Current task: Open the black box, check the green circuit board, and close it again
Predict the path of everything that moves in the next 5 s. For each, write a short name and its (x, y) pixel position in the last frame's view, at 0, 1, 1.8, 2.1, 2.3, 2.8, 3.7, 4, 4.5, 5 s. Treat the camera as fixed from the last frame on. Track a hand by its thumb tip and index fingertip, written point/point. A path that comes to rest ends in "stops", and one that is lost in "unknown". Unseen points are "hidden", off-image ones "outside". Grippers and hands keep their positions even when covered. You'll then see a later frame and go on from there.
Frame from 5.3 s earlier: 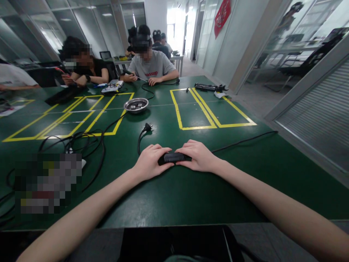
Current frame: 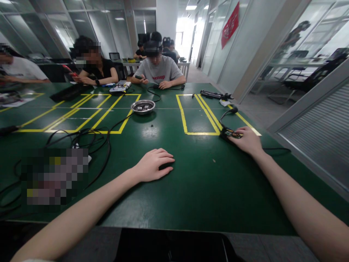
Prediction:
black box base: hidden (183, 180) (182, 172) (182, 171) (182, 171) (182, 171) (182, 171) (182, 172) (180, 167) (180, 166)
green circuit board with power cord: hidden (182, 161) (181, 159) (180, 157) (181, 156) (184, 165) (184, 168) (183, 168) (181, 163) (181, 162)
left hand: (172, 168)/(175, 163) (170, 163)/(171, 160) (170, 161)/(170, 159) (169, 157)/(170, 156) (168, 156)/(170, 155) (168, 160)/(168, 164) (171, 165)/(168, 169) (170, 166)/(169, 169) (170, 157)/(167, 164) (169, 157)/(167, 163)

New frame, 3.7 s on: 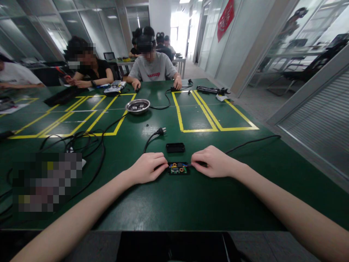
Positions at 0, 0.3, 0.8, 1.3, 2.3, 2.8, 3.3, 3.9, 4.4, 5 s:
black box lid: (176, 147) (176, 147) (176, 147) (176, 147) (174, 147) (176, 151) (176, 152) (176, 155) (176, 158) (175, 159)
black box base: (179, 172) (179, 172) (177, 166) stops
left hand: (167, 165)/(165, 169) (167, 165)/(165, 169) (166, 157)/(164, 163) (165, 156)/(164, 162) (171, 166)/(171, 151) (169, 168)/(167, 158) (169, 168)/(168, 154) (169, 169)/(170, 151) (169, 168)/(171, 159) (170, 167)/(168, 160)
right hand: (192, 164)/(198, 170) (188, 163)/(192, 169) (185, 155)/(187, 160) (185, 153)/(186, 157) (182, 151)/(179, 144) (183, 155)/(180, 150) (184, 157)/(182, 153) (185, 160)/(182, 155) (186, 166)/(188, 162) (185, 169)/(180, 160)

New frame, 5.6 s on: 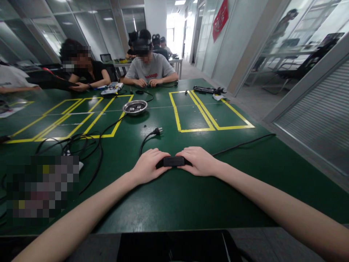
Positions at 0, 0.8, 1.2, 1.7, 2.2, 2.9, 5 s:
black box lid: (174, 161) (173, 161) (173, 161) (172, 162) (173, 158) (174, 160) (247, 114)
black box base: (174, 165) (173, 166) (173, 165) (172, 167) (173, 162) (174, 165) (247, 117)
left hand: (171, 168)/(170, 158) (173, 168)/(172, 159) (172, 166)/(171, 157) (170, 158)/(170, 165) (172, 166)/(170, 159) (173, 167)/(169, 162) (167, 165)/(172, 156)
right hand: (178, 166)/(176, 160) (175, 168)/(174, 161) (176, 166)/(172, 159) (183, 161)/(171, 158) (176, 164)/(171, 157) (176, 171)/(170, 159) (243, 116)/(251, 106)

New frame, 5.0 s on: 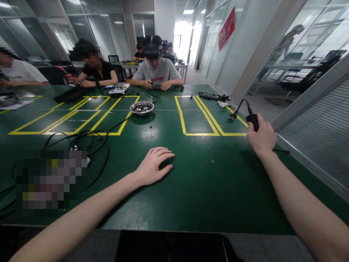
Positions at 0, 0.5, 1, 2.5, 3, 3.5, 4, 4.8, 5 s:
black box lid: (252, 122) (247, 125) (243, 129) (222, 131) (178, 163) (174, 154) (171, 151) (175, 151) (175, 151)
black box base: (252, 125) (246, 131) (241, 135) (222, 138) (185, 178) (183, 176) (176, 174) stops
green circuit board with power cord: hidden hidden (240, 134) (225, 135) (183, 173) (179, 166) (177, 162) (176, 160) (179, 162)
left hand: (171, 166)/(176, 157) (171, 167)/(176, 157) (171, 167)/(176, 156) (171, 167)/(175, 159) (176, 174)/(174, 173) (171, 166)/(170, 165) (170, 161)/(169, 161) stops

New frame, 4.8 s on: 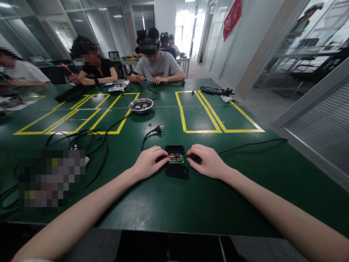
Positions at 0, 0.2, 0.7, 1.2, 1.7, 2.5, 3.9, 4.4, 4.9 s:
black box lid: (174, 148) (174, 148) (174, 148) (174, 148) (174, 148) (174, 148) (176, 156) (177, 157) (177, 160)
green circuit board with power cord: (176, 159) (178, 161) (177, 170) stops
left hand: (168, 158)/(168, 158) (168, 160)/(169, 159) (165, 168)/(168, 168) (165, 168)/(167, 169) (164, 168)/(167, 169) (164, 166)/(163, 170) (170, 173)/(174, 152) (170, 173)/(173, 155) (170, 173)/(173, 157)
right hand: (188, 158)/(187, 160) (191, 161)/(188, 162) (192, 169)/(190, 170) (190, 169)/(190, 170) (185, 162)/(191, 169) (184, 161)/(185, 163) (182, 158)/(180, 154) (183, 160)/(183, 157) (183, 165)/(182, 160)

